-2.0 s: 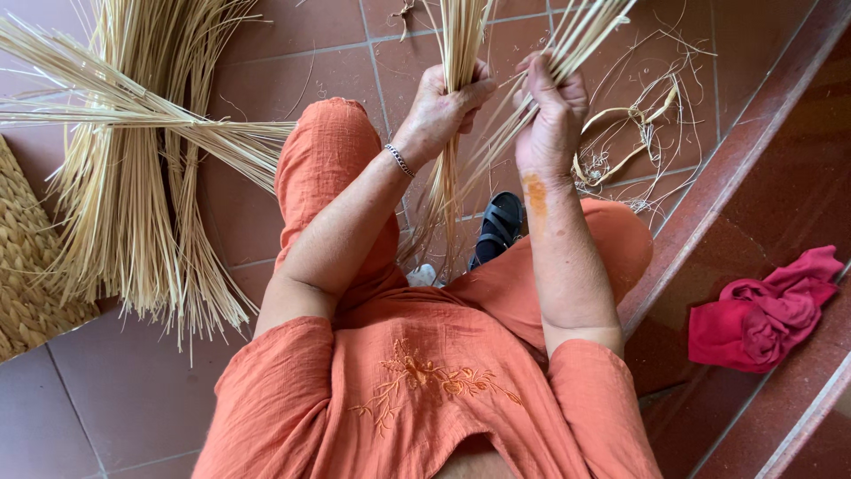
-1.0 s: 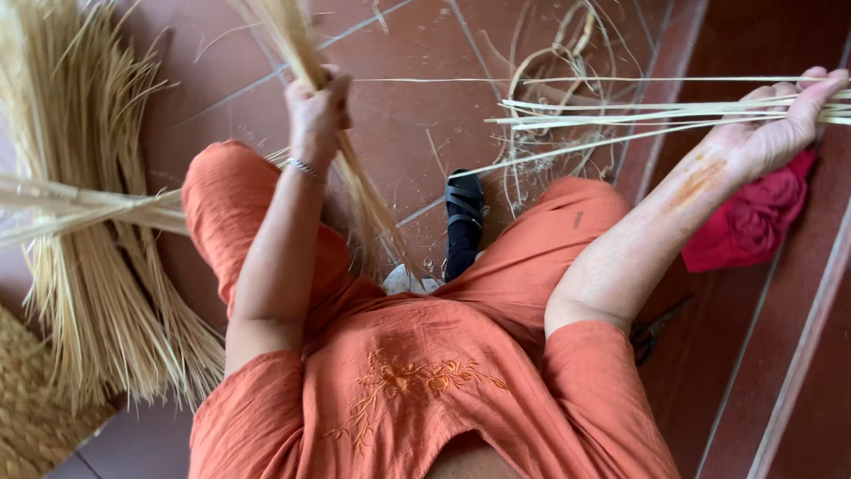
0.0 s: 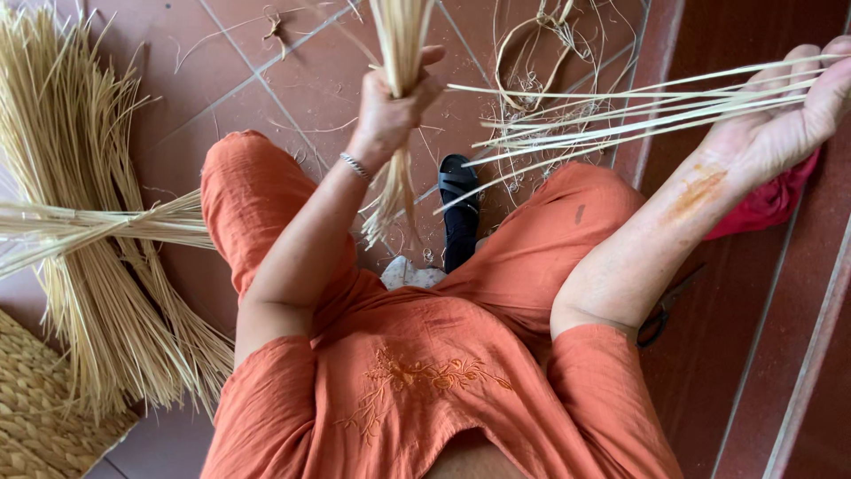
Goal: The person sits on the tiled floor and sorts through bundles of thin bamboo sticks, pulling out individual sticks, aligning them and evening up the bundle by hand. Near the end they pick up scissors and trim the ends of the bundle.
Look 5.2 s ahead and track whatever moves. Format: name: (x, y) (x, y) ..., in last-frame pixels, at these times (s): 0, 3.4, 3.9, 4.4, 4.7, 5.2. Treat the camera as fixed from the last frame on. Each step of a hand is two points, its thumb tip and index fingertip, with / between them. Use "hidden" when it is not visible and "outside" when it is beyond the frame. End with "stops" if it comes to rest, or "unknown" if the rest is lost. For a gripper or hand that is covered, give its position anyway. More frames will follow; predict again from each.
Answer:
bundle of thin bamboo sticks: (402, 80) (470, 48) (481, 65) (525, 106) (452, 117) (371, 109)
left hand: (438, 79)/(441, 62) (488, 38)/(481, 34) unknown
right hand: outside/(837, 64) (440, 46)/(450, 33) (447, 119)/(465, 73) (492, 119)/(484, 136) (467, 157)/(498, 126) (444, 140)/(467, 106)

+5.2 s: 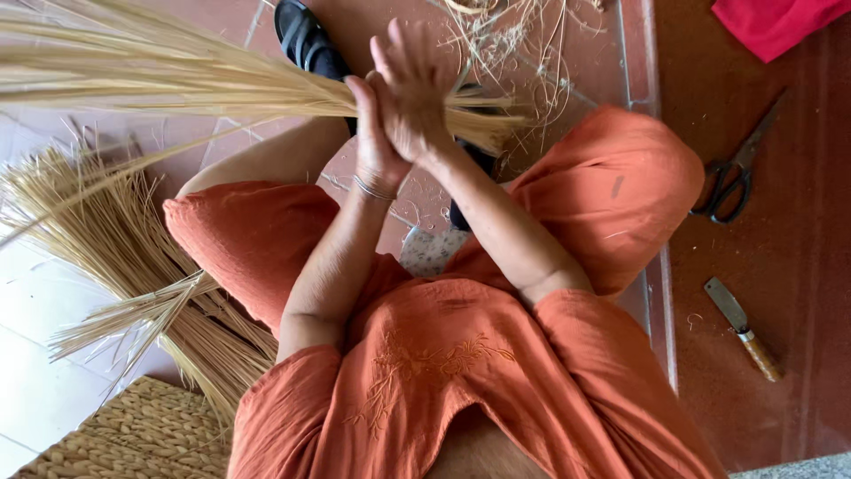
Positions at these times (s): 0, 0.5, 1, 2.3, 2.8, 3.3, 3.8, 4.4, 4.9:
bundle of thin bamboo sticks: (286, 88) (306, 93) (297, 84) (324, 69) (343, 6) (442, 28) (445, 22) outside (482, 15)
left hand: (352, 90)/(386, 48) (337, 95)/(374, 55) (345, 116)/(352, 71) (291, 48)/(300, 17) outside unknown
right hand: (370, 80)/(383, 31) (354, 113)/(360, 65) (345, 111)/(350, 68) (469, 73)/(479, 81) (477, 103)/(496, 29) (424, 89)/(439, 24) (461, 80)/(474, 2) (473, 78)/outside (456, 29)/outside

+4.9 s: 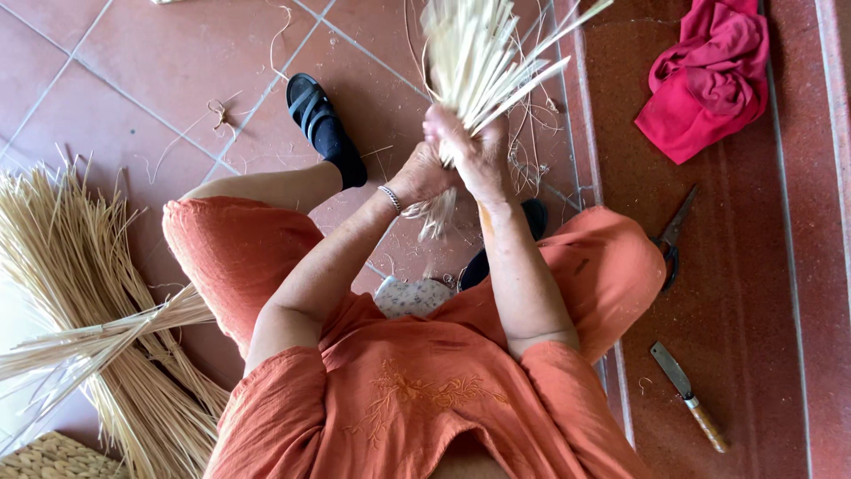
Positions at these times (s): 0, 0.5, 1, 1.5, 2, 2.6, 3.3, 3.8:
bundle of thin bamboo sticks: (455, 113) (400, 90) (422, 89) (378, 117) (355, 119) (401, 119) (402, 107) (403, 100)
left hand: (473, 180)/(469, 132) (414, 112)/(430, 86) (410, 103)/(415, 84) (360, 102)/(412, 77) (358, 104)/(392, 80) (383, 109)/(388, 89) (372, 104)/(392, 87) (426, 93)/(433, 72)
right hand: (434, 116)/(442, 80) (386, 90)/(410, 46) (415, 95)/(436, 39) (414, 126)/(410, 67) (410, 125)/(378, 82) (416, 90)/(416, 47) (415, 88)/(410, 54) (462, 73)/(438, 44)

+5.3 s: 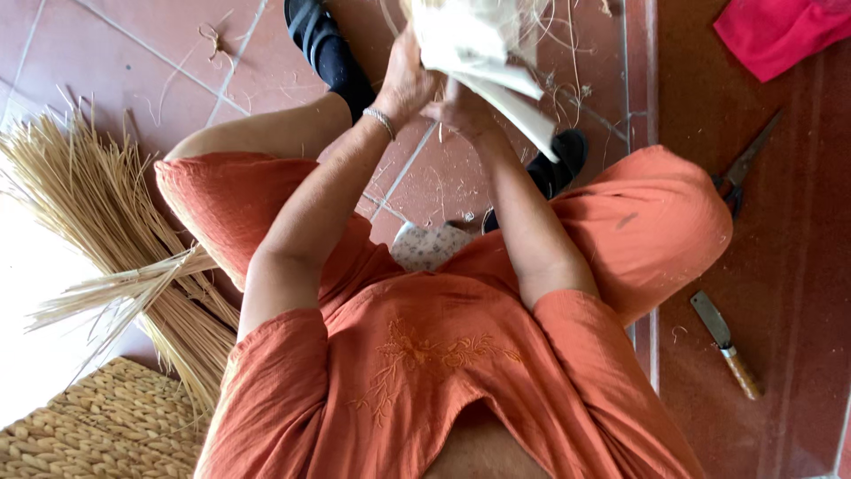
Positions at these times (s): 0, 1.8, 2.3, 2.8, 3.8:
bundle of thin bamboo sticks: (459, 47) hidden hidden hidden outside
right hand: (409, 87)/(418, 55) (441, 33)/(440, 8) (521, 58)/(550, 4) outside outside

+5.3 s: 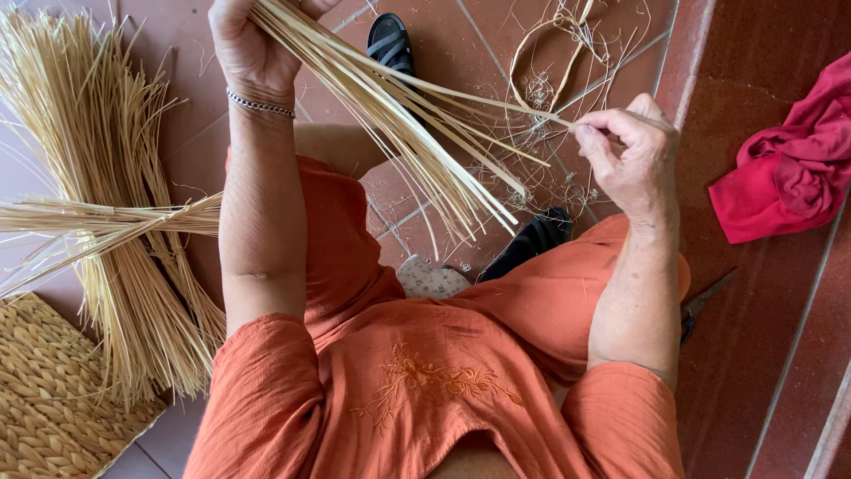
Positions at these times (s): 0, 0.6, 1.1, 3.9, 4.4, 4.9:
bundle of thin bamboo sticks: (312, 47) (332, 56) (330, 71) hidden hidden hidden
left hand: outside outside/(270, 4) outside/(258, 35) unknown
right hand: (583, 122)/(579, 122) (511, 147)/(518, 151) (485, 147)/(495, 151) (539, 122)/(543, 123) (555, 126)/(560, 117) (649, 105)/(689, 76)

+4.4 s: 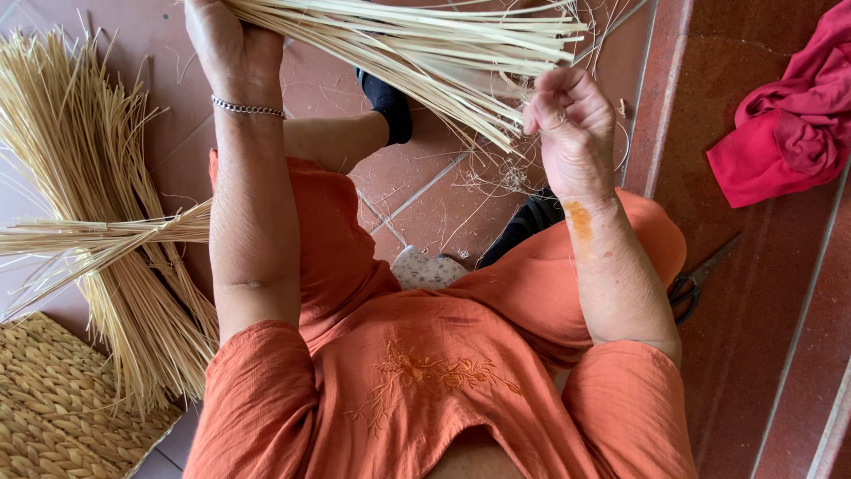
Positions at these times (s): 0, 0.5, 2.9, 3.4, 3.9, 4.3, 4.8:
right hand: (539, 98)/(545, 88) (639, 67)/(678, 31) (546, 76)/(542, 68) (523, 78)/(525, 77) (613, 20)/outside (432, 131)/(468, 31) (480, 92)/(461, 111)

